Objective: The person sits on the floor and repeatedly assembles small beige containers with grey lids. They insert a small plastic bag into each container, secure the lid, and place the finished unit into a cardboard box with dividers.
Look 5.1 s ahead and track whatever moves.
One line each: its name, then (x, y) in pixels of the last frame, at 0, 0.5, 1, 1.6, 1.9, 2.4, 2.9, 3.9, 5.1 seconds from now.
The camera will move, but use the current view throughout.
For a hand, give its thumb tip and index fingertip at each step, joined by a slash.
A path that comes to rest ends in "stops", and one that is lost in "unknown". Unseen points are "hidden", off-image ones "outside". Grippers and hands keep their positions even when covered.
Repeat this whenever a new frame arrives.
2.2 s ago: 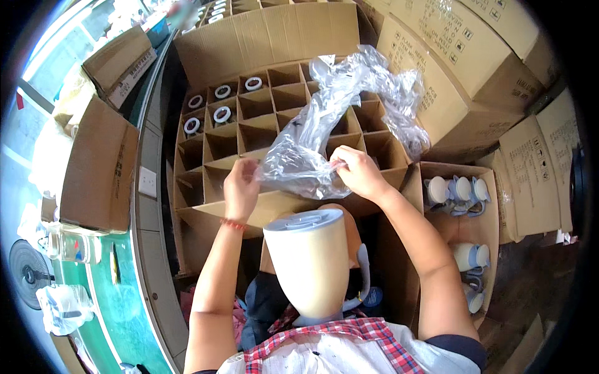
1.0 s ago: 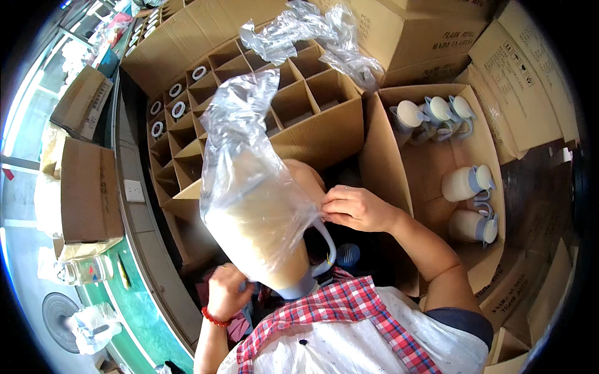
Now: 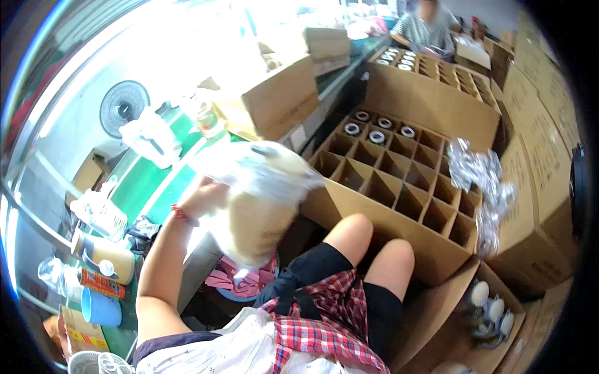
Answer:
beige jug with grey handle: (255, 213) (132, 176) (143, 159) stops
clear plastic bag: (257, 187) (122, 168) (135, 153) stops
beige jug with grey handle: (448, 359) (451, 308) (444, 242) (371, 262) (364, 256) (366, 258) (368, 252) (371, 268) (371, 268)
round grey screw lid: hidden hidden (425, 209) (391, 231) (378, 229) (385, 223) (393, 219) (387, 145) (396, 141)
left hand: (232, 178)/(239, 172) (124, 170)/(118, 171) (216, 142)/(206, 124) (378, 219)/(387, 213) (366, 204)/(379, 214) (371, 196)/(389, 218) (414, 268)/(440, 241) (371, 132)/(376, 142) (390, 151)/(390, 145)
right hand: (482, 336)/(486, 333) (464, 276)/(469, 269) (487, 296)/(481, 277) (407, 228)/(400, 224) (404, 215)/(385, 226) (409, 202)/(394, 205) (374, 188)/(354, 200) (405, 165)/(396, 138) (399, 167)/(413, 132)

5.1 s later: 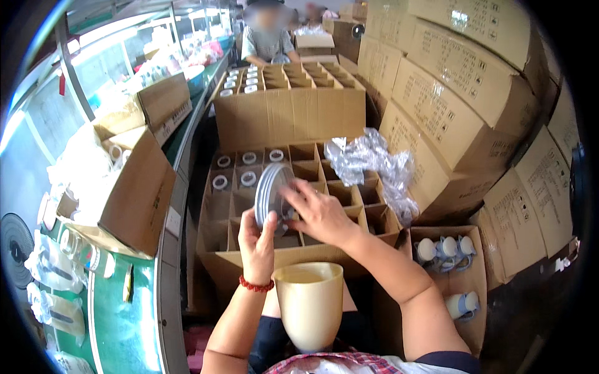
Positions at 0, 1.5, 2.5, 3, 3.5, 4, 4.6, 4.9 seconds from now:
round grey screw lid: (273, 198) (241, 220) (238, 222) (234, 241) (236, 237) (247, 235) (257, 225) (261, 218)
silver glass flask liner: (276, 157) (278, 156) (300, 230) (300, 258) (299, 276) (303, 279) (307, 281) (308, 275)
left hand: (273, 215)/(270, 206) (258, 219)/(272, 212) (266, 219)/(283, 212) (255, 244)/(273, 234) (237, 255)/(246, 245) (239, 258)/(237, 242) (247, 249)/(241, 235) (250, 245)/(244, 231)
right hand: (288, 220)/(289, 179) (279, 162)/(280, 159) (312, 199)/(310, 192) (311, 262)/(296, 245) (305, 283)/(308, 267) (309, 286)/(308, 277) (322, 291)/(302, 279) (310, 230)/(305, 213)

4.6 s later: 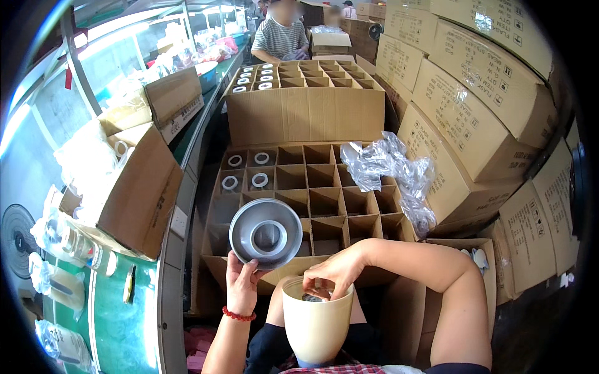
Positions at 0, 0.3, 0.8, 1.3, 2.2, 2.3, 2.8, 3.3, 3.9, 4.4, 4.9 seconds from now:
round grey screw lid: (266, 234) (270, 228) (316, 278) (314, 286) (316, 286) (315, 285) (322, 284) (318, 285) (327, 284) stops
left hand: (254, 260)/(248, 244) (257, 256)/(251, 240) (281, 276)/(299, 276) (276, 280)/(292, 287) (277, 284)/(299, 287) (278, 283)/(299, 282) (291, 288)/(303, 295) (275, 274)/(299, 285) (306, 280)/(312, 282) (297, 288)/(307, 285) (303, 297)/(307, 294)
right hand: (331, 307)/(311, 292) (322, 242)/(318, 223) (351, 274)/(338, 274) (336, 299)/(333, 293) (341, 276)/(329, 272) (340, 270)/(323, 272) (346, 258)/(314, 270) (343, 278)/(323, 274) (358, 264)/(323, 279) (343, 255)/(317, 273) (358, 292)/(338, 291)

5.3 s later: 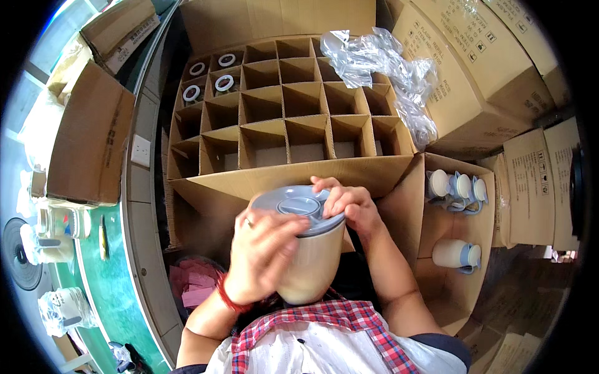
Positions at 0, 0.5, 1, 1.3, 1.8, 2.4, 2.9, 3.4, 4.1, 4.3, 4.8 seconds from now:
beige jug with grey handle: (307, 257) (296, 257) (284, 260) (305, 255) (300, 261) (299, 260) (298, 255) (293, 270) (294, 269) (300, 261) (300, 267)
round grey screw lid: (298, 209) (294, 208) (277, 217) (302, 203) (296, 218) (295, 219) (297, 210) (289, 226) (295, 223) (302, 215) (305, 220)
left hand: (290, 239)/(302, 225) (263, 222)/(273, 209) (230, 207)/(249, 214) (324, 223)/(318, 207) (249, 215)/(268, 220) (252, 223)/(270, 230) (331, 237)/(328, 225) (237, 222)/(255, 236) (237, 236)/(257, 240) (254, 232)/(272, 230) (272, 247)/(283, 246)
right hand: (346, 214)/(330, 216) (324, 158)/(297, 162) (322, 226)/(320, 195) (291, 161)/(267, 180) (343, 199)/(333, 198) (332, 194)/(315, 192) (294, 172)/(262, 199) (320, 224)/(306, 213) (332, 219)/(316, 207) (339, 171)/(311, 181) (307, 205)/(281, 200)

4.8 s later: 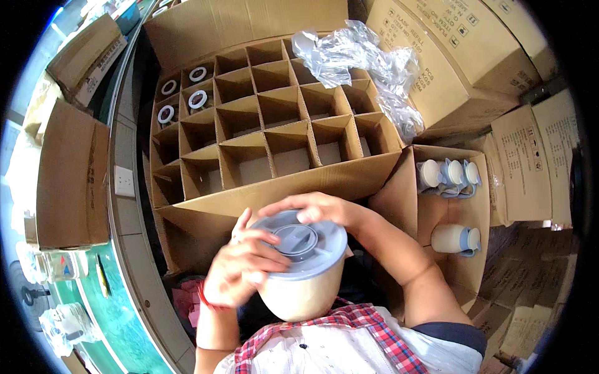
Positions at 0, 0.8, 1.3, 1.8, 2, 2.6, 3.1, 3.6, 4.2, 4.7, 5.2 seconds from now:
beige jug with grey handle: (299, 283) (296, 283) (319, 288) (269, 293) (275, 275) (288, 261) (288, 261) (288, 261) (288, 261) (288, 261) (278, 287)
round grey screw lid: (296, 243) (285, 251) (326, 273) (238, 280) (252, 242) (274, 220) (274, 220) (274, 220) (274, 220) hidden hidden
clear plastic bag: (330, 54) (330, 54) (330, 54) (330, 54) (330, 54) (271, 93) (266, 137) (296, 143) (256, 161) (292, 211) (255, 228)
left hand: (266, 274)/(278, 270) (258, 275)/(272, 270) (358, 308)/(346, 313) (201, 269)/(215, 284) (203, 223)/(215, 247) (278, 176)/(254, 134) (216, 145)/(226, 141) (254, 222)/(246, 188) (225, 237)/(223, 229) (242, 280)/(240, 268) (236, 262)/(233, 247)
right hand: (297, 223)/(269, 220) (294, 245)/(282, 236) (330, 278)/(350, 260) (350, 182)/(359, 180) (355, 100)/(353, 81) (273, 66)/(266, 80) (281, 170)/(266, 132) (307, 183)/(292, 157) (329, 208)/(336, 209) (347, 240)/(348, 243) (336, 274)/(337, 275)

